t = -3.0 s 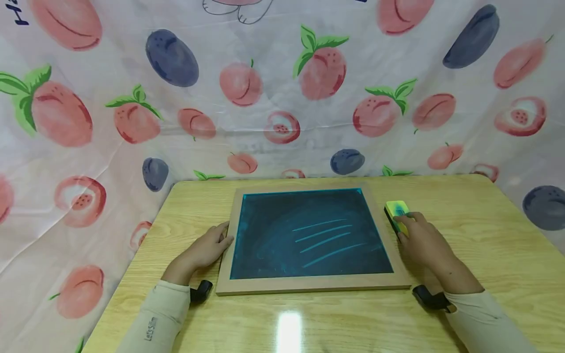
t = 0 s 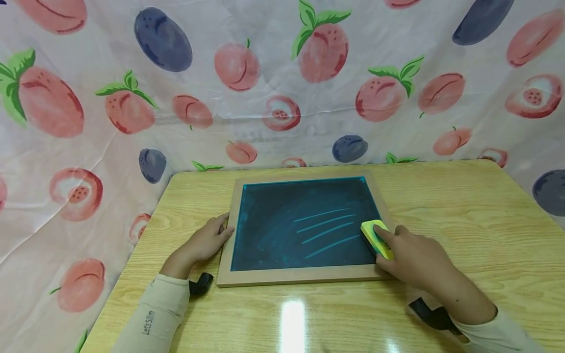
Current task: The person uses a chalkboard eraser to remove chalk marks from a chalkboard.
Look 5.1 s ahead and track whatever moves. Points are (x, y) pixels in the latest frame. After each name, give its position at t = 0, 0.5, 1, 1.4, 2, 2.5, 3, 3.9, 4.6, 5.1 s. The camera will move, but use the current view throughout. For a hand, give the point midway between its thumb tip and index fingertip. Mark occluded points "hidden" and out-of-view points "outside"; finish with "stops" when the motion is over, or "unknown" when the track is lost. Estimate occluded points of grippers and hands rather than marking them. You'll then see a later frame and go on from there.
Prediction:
yellow chalkboard eraser: (379, 239) (357, 245) (346, 250) (359, 245) (385, 240) (370, 241) (348, 248) (369, 238) (373, 237) (350, 245)
right hand: (377, 243) (354, 252) (342, 256) (356, 250) (381, 243) (367, 246) (343, 253) (367, 243) (368, 241) (344, 251)

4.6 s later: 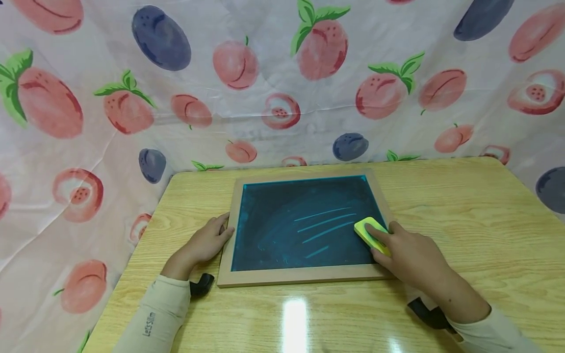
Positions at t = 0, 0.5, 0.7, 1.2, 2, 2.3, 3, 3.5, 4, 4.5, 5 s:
yellow chalkboard eraser: (374, 236) (350, 245) (340, 248) (314, 255) (367, 242) (380, 240) (354, 245) (311, 253) (307, 253) (349, 236) (374, 230)
right hand: (369, 240) (345, 251) (334, 254) (310, 262) (362, 247) (376, 244) (349, 250) (308, 259) (304, 259) (346, 241) (370, 234)

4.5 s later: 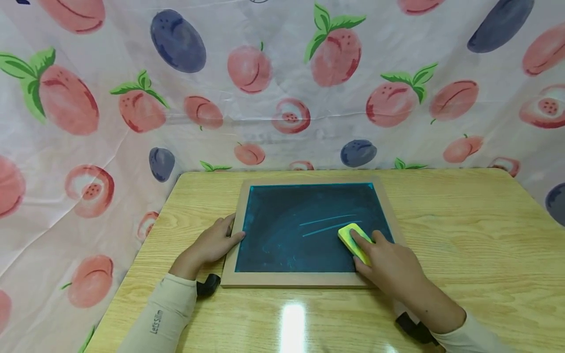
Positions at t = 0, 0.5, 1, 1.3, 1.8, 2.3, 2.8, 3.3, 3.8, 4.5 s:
yellow chalkboard eraser: (357, 242) (382, 237) (361, 239) (336, 245) (307, 254) (312, 251) (359, 238) (380, 231) (374, 226) (315, 245)
right hand: (353, 247) (377, 240) (356, 243) (333, 249) (302, 259) (309, 256) (355, 242) (376, 233) (369, 228) (311, 250)

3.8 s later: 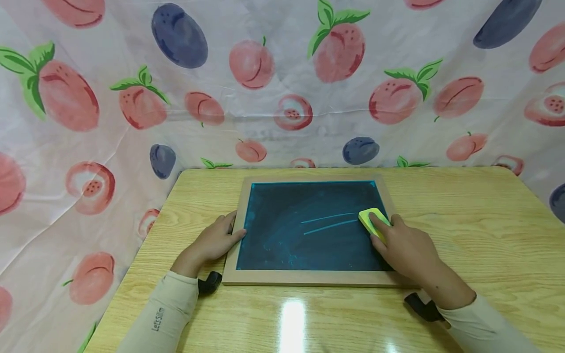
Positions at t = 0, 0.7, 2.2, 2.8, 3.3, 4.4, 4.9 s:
yellow chalkboard eraser: (376, 225) (317, 243) (376, 225) (354, 230) (322, 237) (341, 227) (367, 215)
right hand: (371, 226) (313, 248) (373, 228) (349, 234) (318, 242) (337, 231) (364, 218)

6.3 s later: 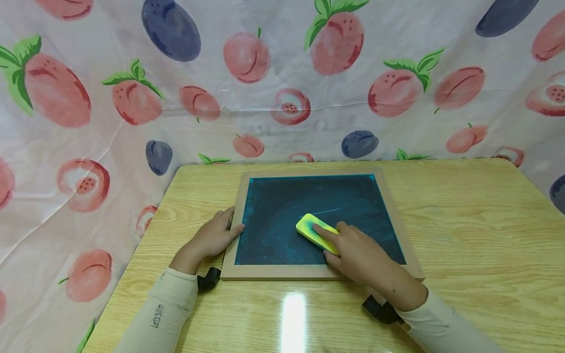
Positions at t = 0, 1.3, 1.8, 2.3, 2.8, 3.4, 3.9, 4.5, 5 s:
yellow chalkboard eraser: (319, 233) (354, 213) (318, 222) (299, 233) (313, 223) (368, 212) (359, 218) (328, 237) (367, 218)
right hand: (320, 240) (352, 220) (318, 231) (299, 242) (313, 230) (367, 219) (356, 227) (330, 244) (366, 225)

